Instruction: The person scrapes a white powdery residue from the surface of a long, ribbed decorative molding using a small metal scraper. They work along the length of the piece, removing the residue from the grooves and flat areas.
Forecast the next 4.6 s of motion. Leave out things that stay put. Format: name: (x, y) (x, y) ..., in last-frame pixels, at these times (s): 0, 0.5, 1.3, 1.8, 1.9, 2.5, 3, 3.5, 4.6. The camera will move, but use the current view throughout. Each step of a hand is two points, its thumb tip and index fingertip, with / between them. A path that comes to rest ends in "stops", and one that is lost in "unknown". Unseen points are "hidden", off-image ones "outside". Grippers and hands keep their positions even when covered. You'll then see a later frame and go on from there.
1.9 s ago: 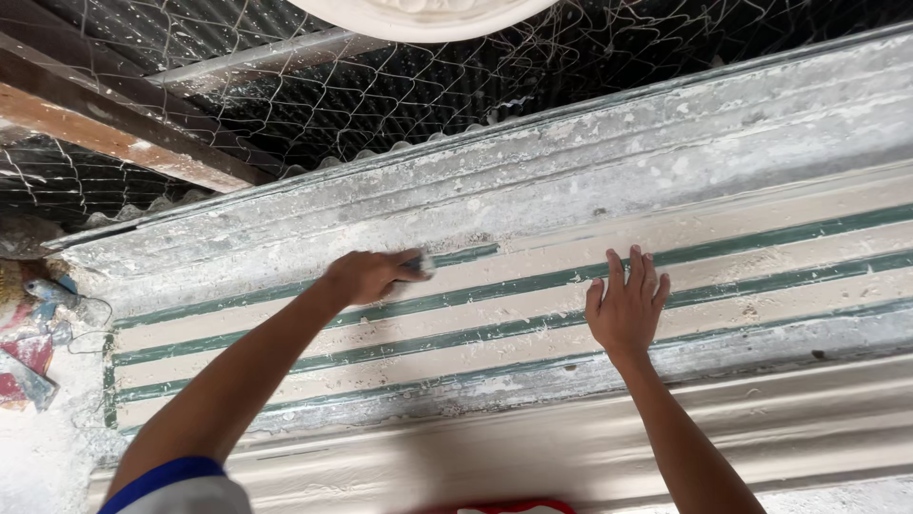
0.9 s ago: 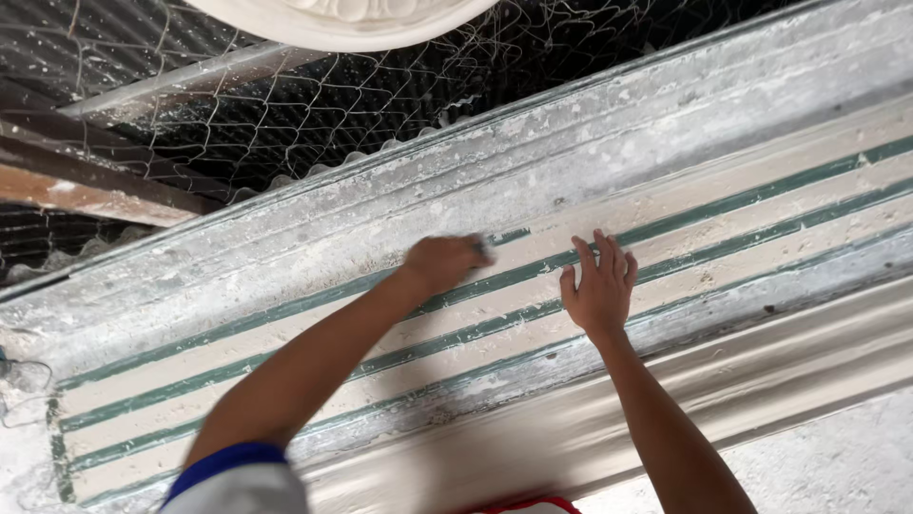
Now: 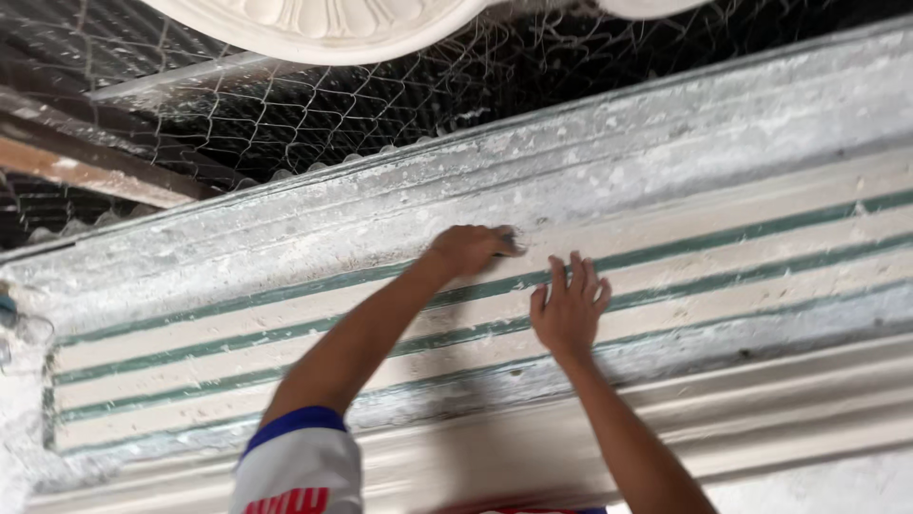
small metal scraper: (506, 240) (380, 422) outside (412, 437) (412, 397) (382, 233) (385, 228) (389, 230) (428, 208)
left hand: (485, 259)/(515, 253) (391, 428)/(368, 403) outside/(372, 495) (431, 453)/(410, 420) (426, 420)/(415, 383) (374, 248)/(400, 235) (374, 242)/(407, 229) (372, 250)/(404, 235) (410, 218)/(449, 215)
right hand: (541, 287)/(553, 259) (504, 272)/(518, 245) (499, 352)/(497, 347) (551, 334)/(552, 327) (558, 305)/(563, 301) (644, 224)/(658, 197) (645, 230)/(656, 203) (637, 233)/(649, 205) (644, 231)/(656, 203)

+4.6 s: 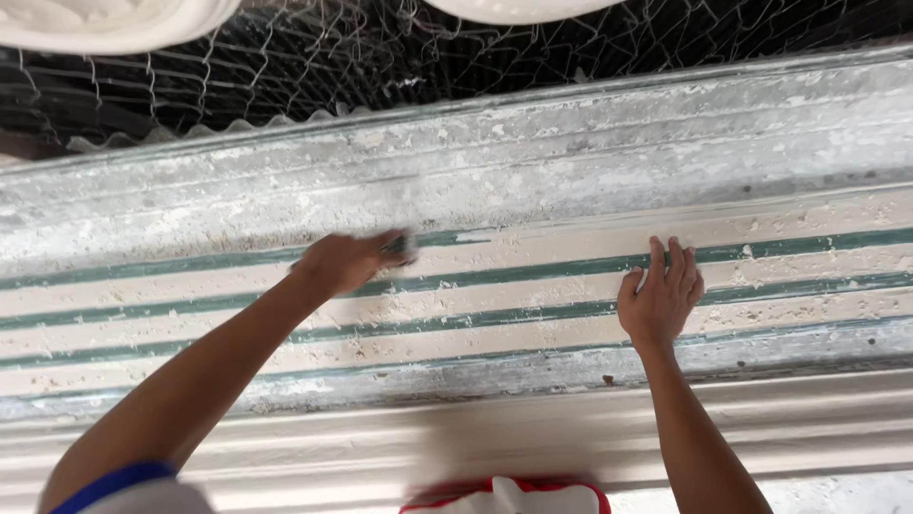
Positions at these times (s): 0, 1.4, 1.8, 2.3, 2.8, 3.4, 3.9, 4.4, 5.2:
small metal scraper: (398, 247) (512, 226) (487, 236) (470, 244) (505, 232) (501, 234) (567, 229) (580, 231) (634, 223)
left hand: (378, 259)/(422, 255) (491, 238)/(512, 242) (464, 243)/(497, 250) (446, 249)/(481, 243) (484, 249)/(536, 245) (488, 259)/(527, 248) (558, 244)/(586, 229) (558, 243)/(592, 245) (611, 227)/(626, 222)
right hand: (640, 274)/(655, 243) (604, 280)/(619, 250) (611, 280)/(627, 252) (613, 283)/(630, 254) (619, 276)/(650, 248) (802, 243)/(821, 218) (817, 237)/(831, 213) (812, 247)/(824, 224) (775, 259)/(788, 236)

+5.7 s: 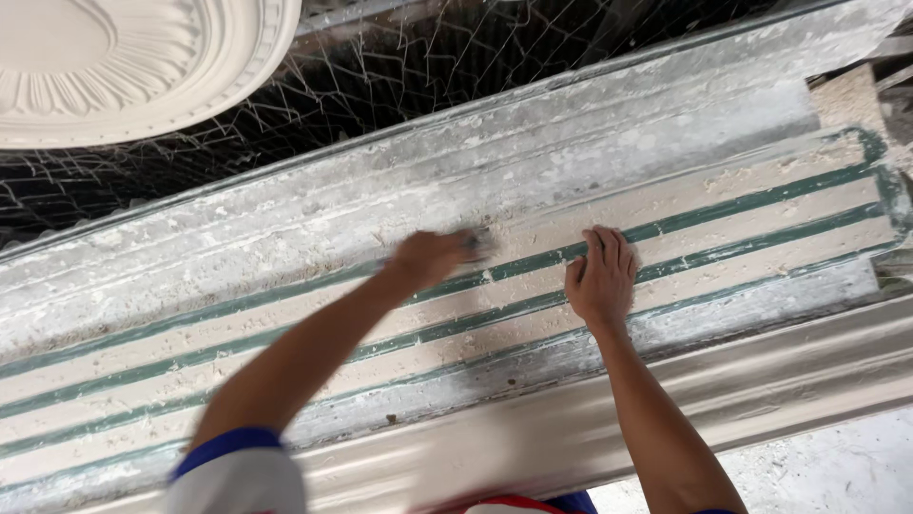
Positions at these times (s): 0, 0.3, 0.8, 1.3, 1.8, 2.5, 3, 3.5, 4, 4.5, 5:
small metal scraper: (474, 244) (467, 243) (479, 234) (514, 218) (573, 203) (503, 224) (551, 207) (567, 200) (631, 174) (602, 187) (627, 186)
left hand: (457, 261)/(460, 245) (434, 262)/(463, 258) (453, 256)/(482, 241) (488, 242)/(508, 232) (548, 215)/(576, 211) (497, 244)/(527, 224) (529, 230)/(561, 221) (548, 217)/(572, 210) (611, 182)/(640, 182) (590, 200)/(606, 199) (606, 202)/(630, 200)
right hand: (580, 258)/(586, 232) (577, 254)/(583, 230) (573, 248)/(583, 222) (625, 228)/(641, 193) (791, 174)/(800, 146) (789, 172)/(806, 144) (770, 180)/(784, 151) (760, 186)/(773, 156) (757, 185)/(770, 155) (758, 192)/(774, 163) (767, 193)/(783, 166)

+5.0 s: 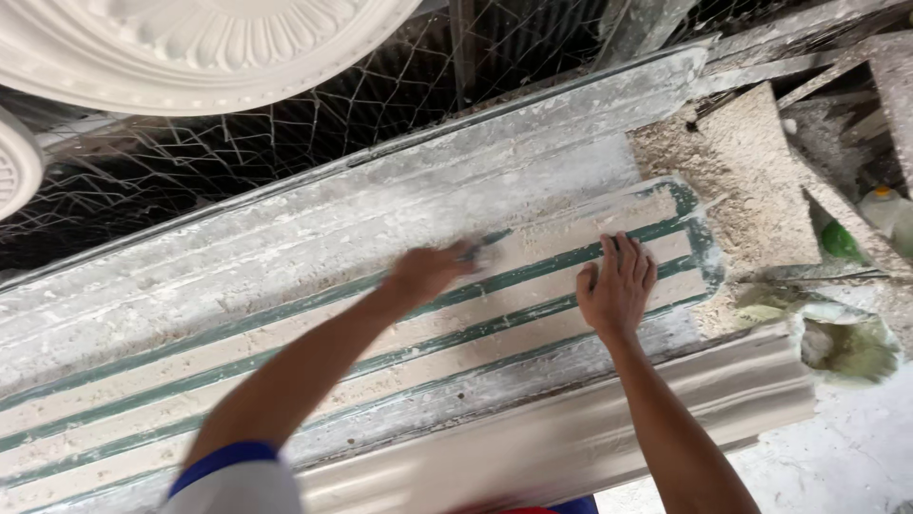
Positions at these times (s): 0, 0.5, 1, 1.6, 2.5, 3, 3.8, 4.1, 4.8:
small metal scraper: (469, 256) (438, 261) (458, 270) (487, 243) (569, 204) (559, 202) (558, 211) (632, 175) (615, 184)
left hand: (448, 272)/(475, 269) (421, 279)/(453, 263) (442, 293)/(471, 273) (465, 268)/(496, 254) (550, 214)/(585, 208) (536, 220)/(566, 216) (534, 227)/(559, 226) (626, 192)/(636, 187) (602, 208)/(614, 207)
right hand: (592, 264)/(607, 236) (595, 249)/(610, 219) (678, 218)/(685, 197) (691, 215)/(693, 186) (699, 210)/(714, 183) (701, 205)/(717, 180) (699, 206)/(711, 185) stops

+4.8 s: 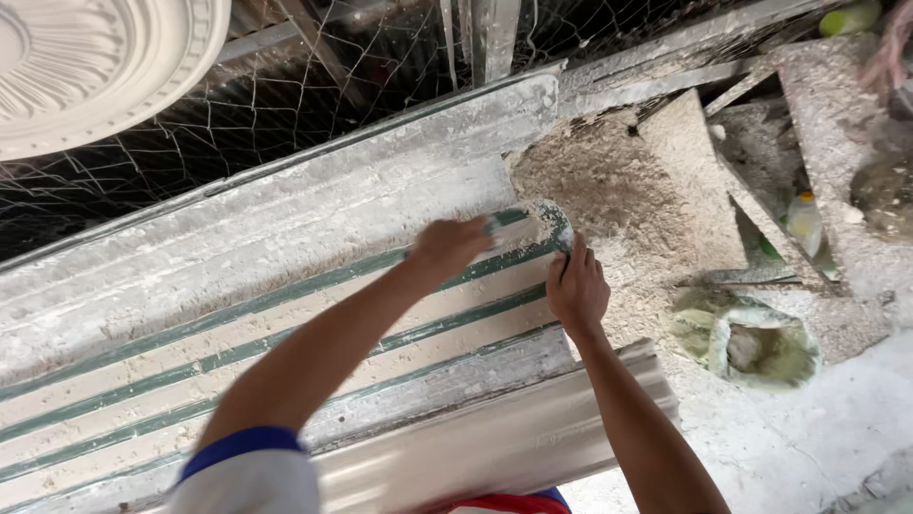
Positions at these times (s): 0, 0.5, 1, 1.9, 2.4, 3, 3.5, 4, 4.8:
small metal scraper: (489, 230) (433, 255) (508, 228) (511, 243) outside outside outside outside outside
left hand: (473, 254)/(489, 253) (403, 269)/(431, 269) (478, 243)/(501, 241) (504, 269)/(507, 255) outside outside outside outside outside
right hand: (561, 260)/(579, 237) (561, 263)/(578, 241) (561, 262)/(580, 238) (538, 256)/(552, 242) unknown

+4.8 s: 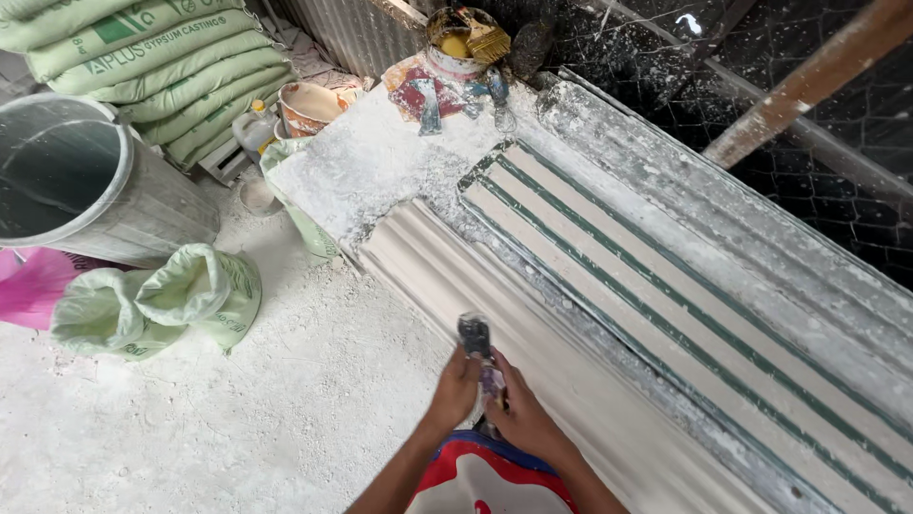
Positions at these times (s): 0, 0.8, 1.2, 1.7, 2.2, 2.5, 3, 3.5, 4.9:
small metal scraper: (478, 347) (496, 240) (487, 230) (441, 193) (456, 205) (460, 190) (481, 221) (492, 241) (473, 209)
left hand: (473, 357)/(481, 353) (473, 241)/(475, 222) (467, 231)/(470, 215) (442, 217)/(448, 218) (424, 204)/(436, 194) (430, 176)/(447, 178) (464, 202)/(475, 209) (470, 219)/(478, 222) (459, 177)/(474, 191)
right hand: (491, 399)/(496, 351) (494, 245)/(491, 229) (487, 237)/(486, 218) (432, 233)/(453, 201) (566, 367)/(597, 374) (572, 372)/(605, 393) (575, 378)/(606, 408) (576, 385)/(599, 416) (573, 384)/(598, 411)

